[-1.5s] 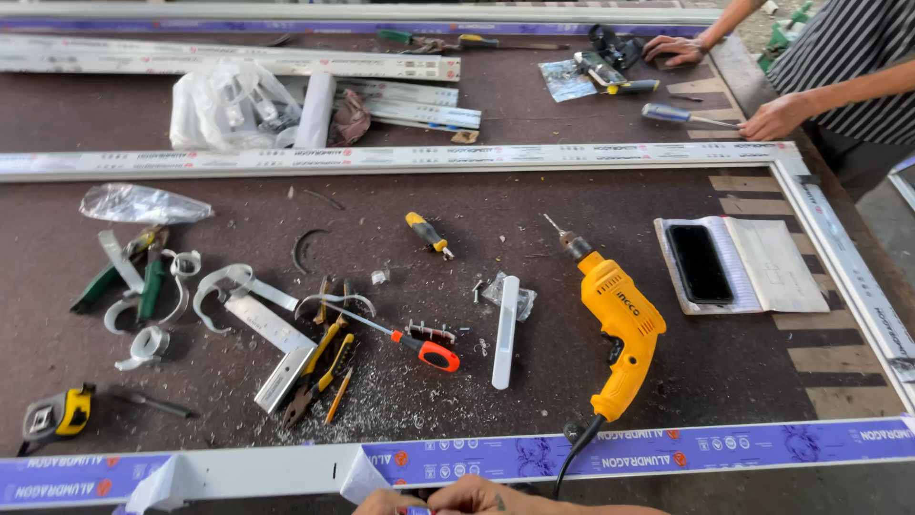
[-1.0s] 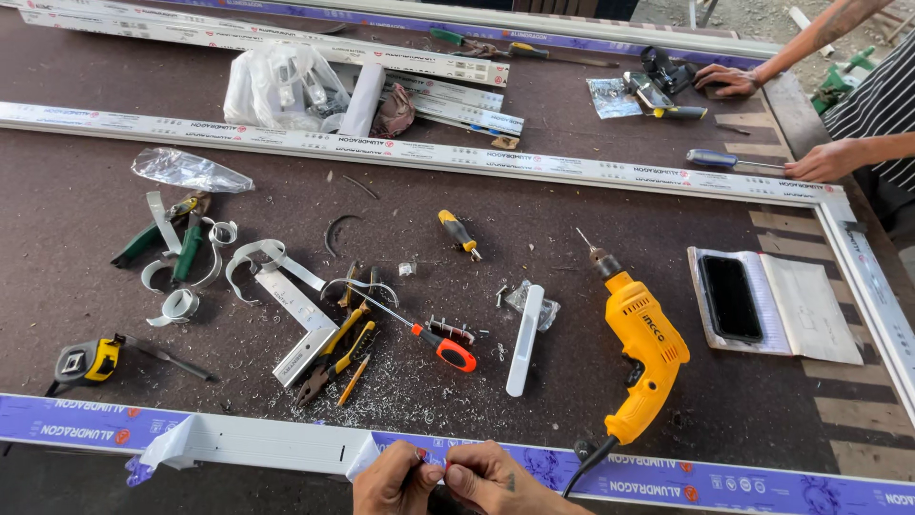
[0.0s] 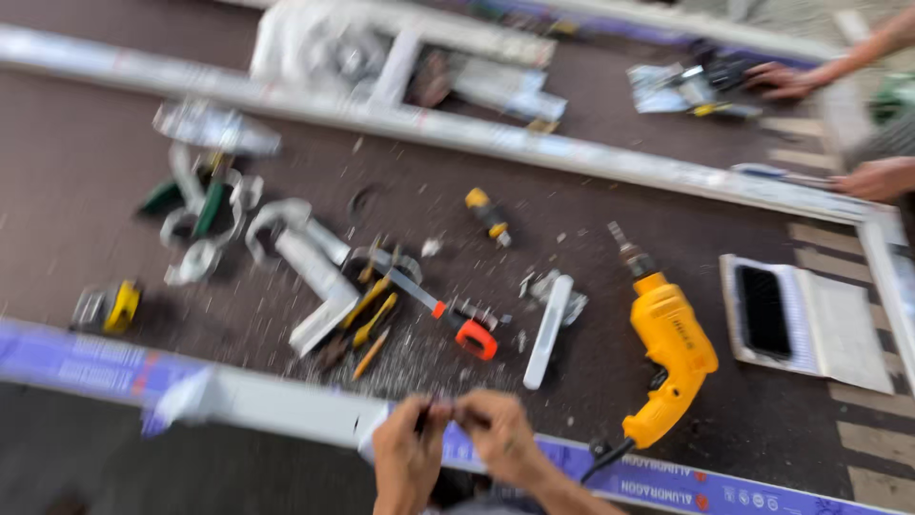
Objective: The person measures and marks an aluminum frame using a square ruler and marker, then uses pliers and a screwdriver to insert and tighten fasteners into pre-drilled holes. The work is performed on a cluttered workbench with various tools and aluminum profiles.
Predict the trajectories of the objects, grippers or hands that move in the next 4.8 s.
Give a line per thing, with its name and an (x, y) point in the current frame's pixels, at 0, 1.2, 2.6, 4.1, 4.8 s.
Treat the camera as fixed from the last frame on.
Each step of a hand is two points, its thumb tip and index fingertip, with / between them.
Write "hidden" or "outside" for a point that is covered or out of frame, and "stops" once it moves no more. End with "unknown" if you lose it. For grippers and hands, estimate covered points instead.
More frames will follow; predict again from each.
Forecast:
small scoring blade wrapped in purple tape: (442, 408) (414, 424) (424, 445) (461, 450) (449, 433)
left hand: (443, 404)/(437, 404) (420, 431)/(406, 442) (431, 440)/(424, 448) (465, 461)/(438, 472) (453, 437)/(432, 458)
right hand: (456, 411)/(453, 416) (435, 424)/(438, 443) (449, 443)/(452, 440) (475, 447)/(475, 448) (462, 432)/(469, 436)

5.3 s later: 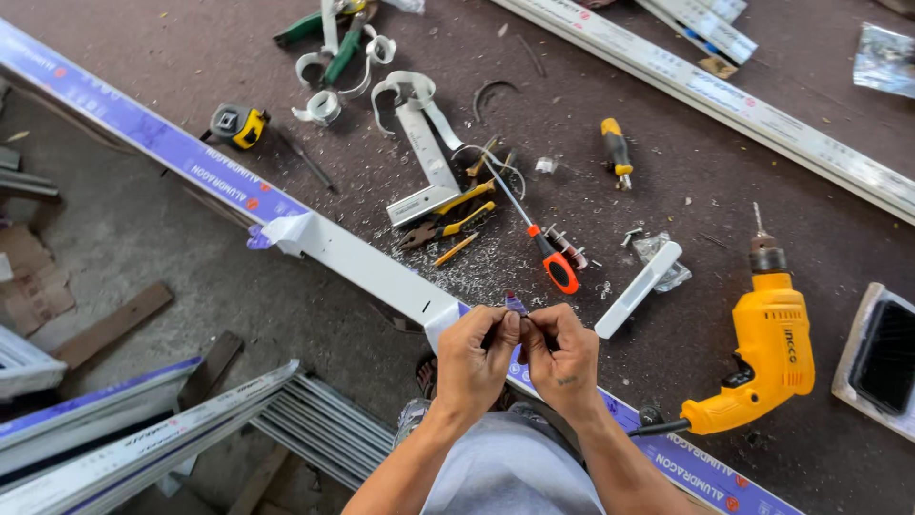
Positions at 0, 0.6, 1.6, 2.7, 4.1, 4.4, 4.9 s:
small scoring blade wrapped in purple tape: (516, 308) (496, 313) (422, 322) (371, 247) (331, 254) (329, 255) (332, 262)
left hand: (517, 322)/(514, 320) (495, 329)/(501, 331) (416, 338)/(421, 335) (301, 253)/(296, 256) (279, 207)/(226, 219) (282, 208)/(229, 220) (279, 210)/(253, 217)
right hand: (525, 321)/(533, 325) (505, 331)/(500, 307) (439, 328)/(428, 314) (374, 254)/(369, 240) (342, 259)/(326, 248) (341, 259)/(324, 251) (350, 268)/(328, 260)

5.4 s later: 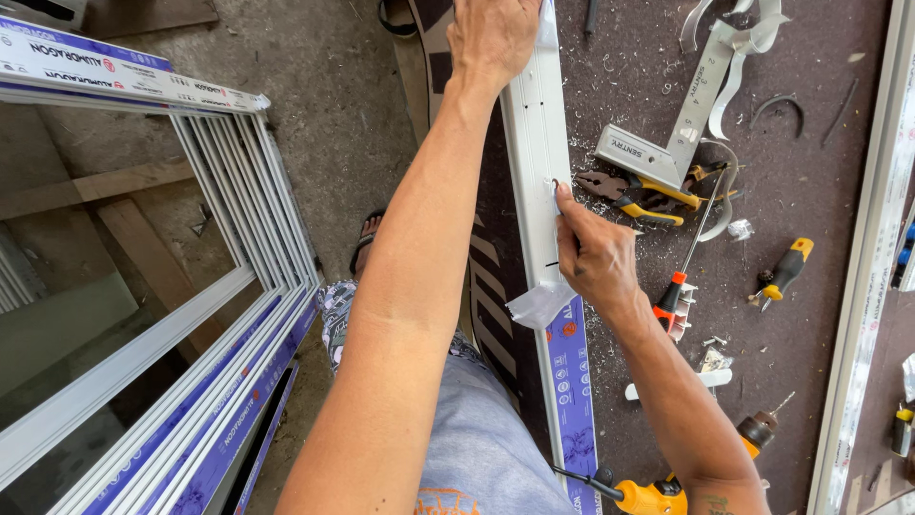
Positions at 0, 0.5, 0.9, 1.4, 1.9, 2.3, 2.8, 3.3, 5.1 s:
small scoring blade wrapped in purple tape: (559, 197) (570, 276) (597, 234) (556, 144) (547, 136) (548, 162) (565, 281) (551, 147) (581, 230)
left hand: outside/(523, 8) outside/(521, 12) outside (536, 3)/outside (530, 2)/outside (523, 2)/(518, 41) (506, 7)/(506, 36) (529, 8)/(511, 3) (519, 9)/(515, 35)
right hand: (566, 218)/(559, 190) (575, 289)/(574, 257) (597, 247)/(603, 221) (564, 158)/(561, 126) (554, 152)/(549, 125) (561, 189)/(550, 159) (574, 298)/(574, 266) (558, 167)/(556, 134) (580, 248)/(588, 219)

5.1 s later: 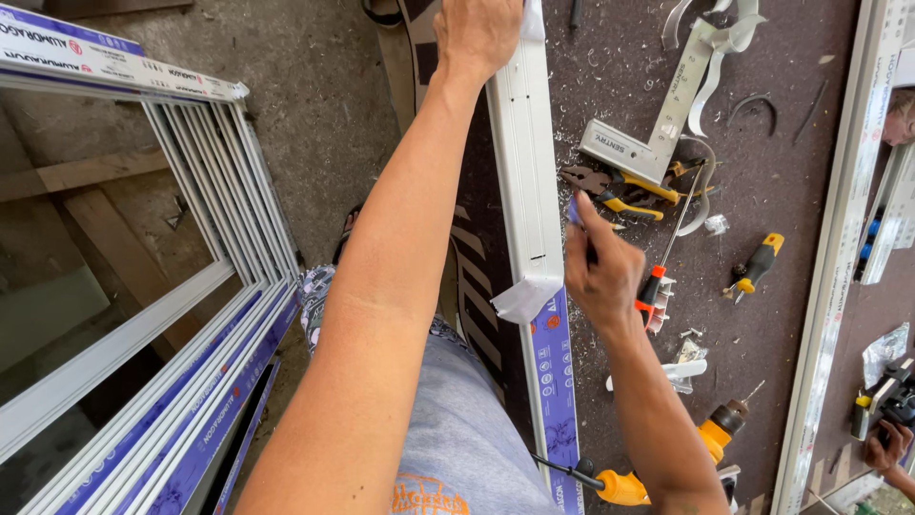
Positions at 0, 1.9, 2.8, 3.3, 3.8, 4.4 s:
small scoring blade wrapped in purple tape: (575, 210) (580, 246) (533, 116) (531, 118) (551, 268) (548, 148)
left hand: outside/(505, 5) outside/(504, 8) outside unknown
right hand: (573, 229)/(582, 199) (575, 256)/(583, 225) (541, 133)/(535, 104) (540, 138)/(529, 107) (558, 282)/(554, 245) (552, 165)/(556, 129)

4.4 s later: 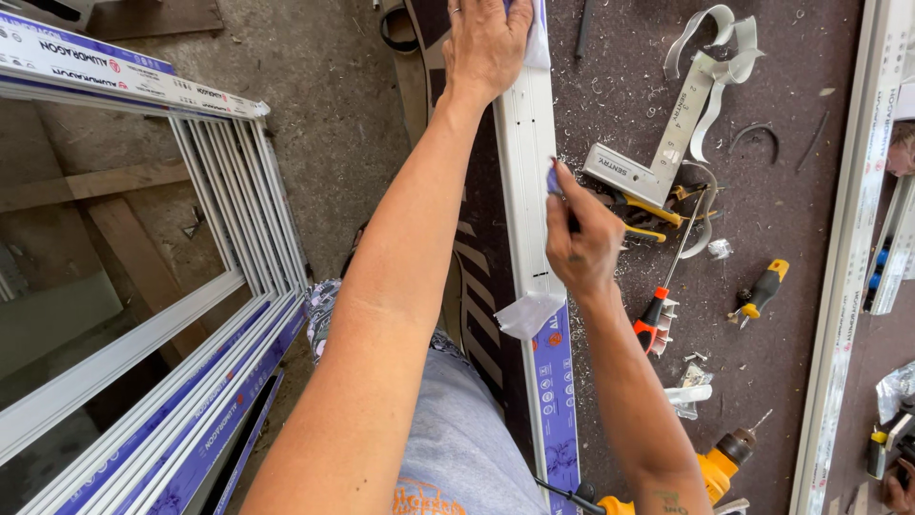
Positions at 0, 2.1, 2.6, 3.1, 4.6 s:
small scoring blade wrapped in purple tape: (553, 179) (509, 146) (531, 280) (561, 240) (507, 134)
right hand: (556, 194)/(562, 162) (519, 171)/(507, 132) (539, 297)/(535, 260) (565, 252)/(572, 223) (519, 157)/(507, 117)

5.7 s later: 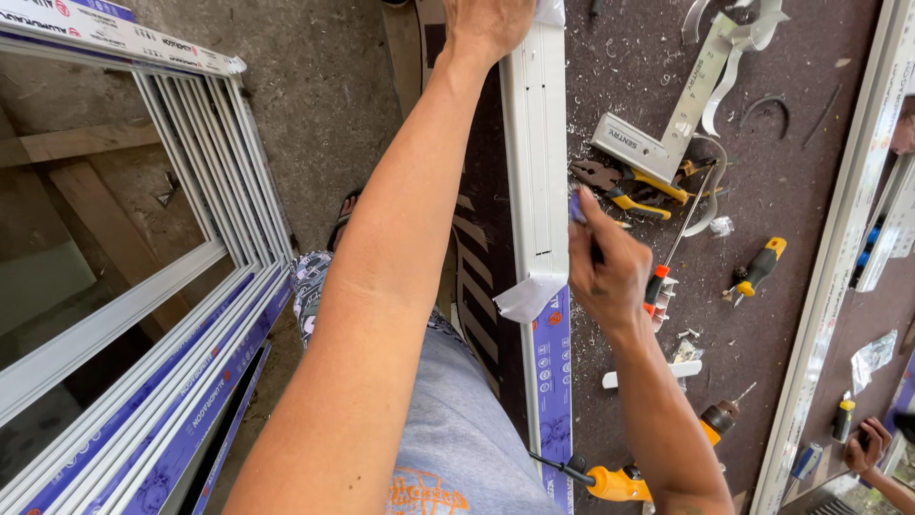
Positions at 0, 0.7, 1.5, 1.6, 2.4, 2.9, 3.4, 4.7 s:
small scoring blade wrapped in purple tape: (576, 207) (531, 113) (524, 132) (525, 169) (584, 272) (615, 252) (627, 246) (592, 225)
right hand: (576, 221)/(583, 190) (538, 134)/(536, 96) (533, 160)/(524, 117) (537, 194)/(527, 154) (575, 281)/(603, 258) (601, 265)/(634, 244) (608, 261)/(642, 238) (581, 243)/(609, 217)

